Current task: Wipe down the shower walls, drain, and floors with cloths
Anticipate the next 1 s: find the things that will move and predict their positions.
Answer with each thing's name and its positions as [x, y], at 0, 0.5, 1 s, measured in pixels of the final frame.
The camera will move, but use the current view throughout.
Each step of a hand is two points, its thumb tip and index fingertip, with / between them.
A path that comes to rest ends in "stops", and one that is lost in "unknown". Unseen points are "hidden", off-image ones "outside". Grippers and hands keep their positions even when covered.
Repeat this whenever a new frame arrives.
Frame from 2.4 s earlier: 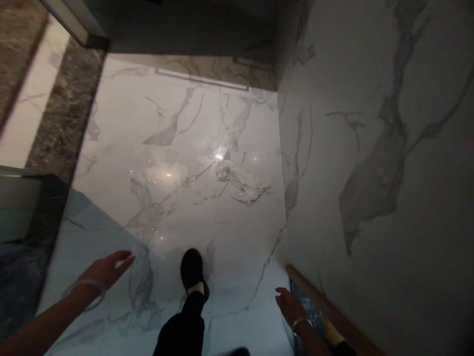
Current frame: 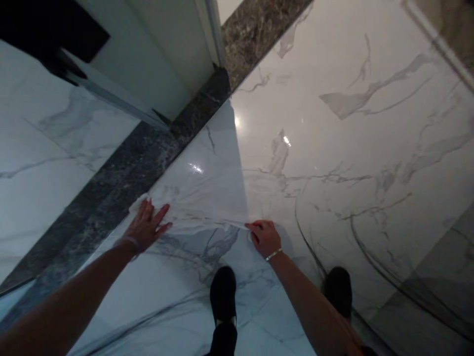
white cloth: [204, 210] [179, 231] [320, 254]
left hand: [167, 222]/[167, 207] [157, 248]/[145, 230] [310, 273]/[302, 255]
right hand: [253, 235]/[246, 226] [210, 210]/[203, 197] [363, 262]/[349, 241]

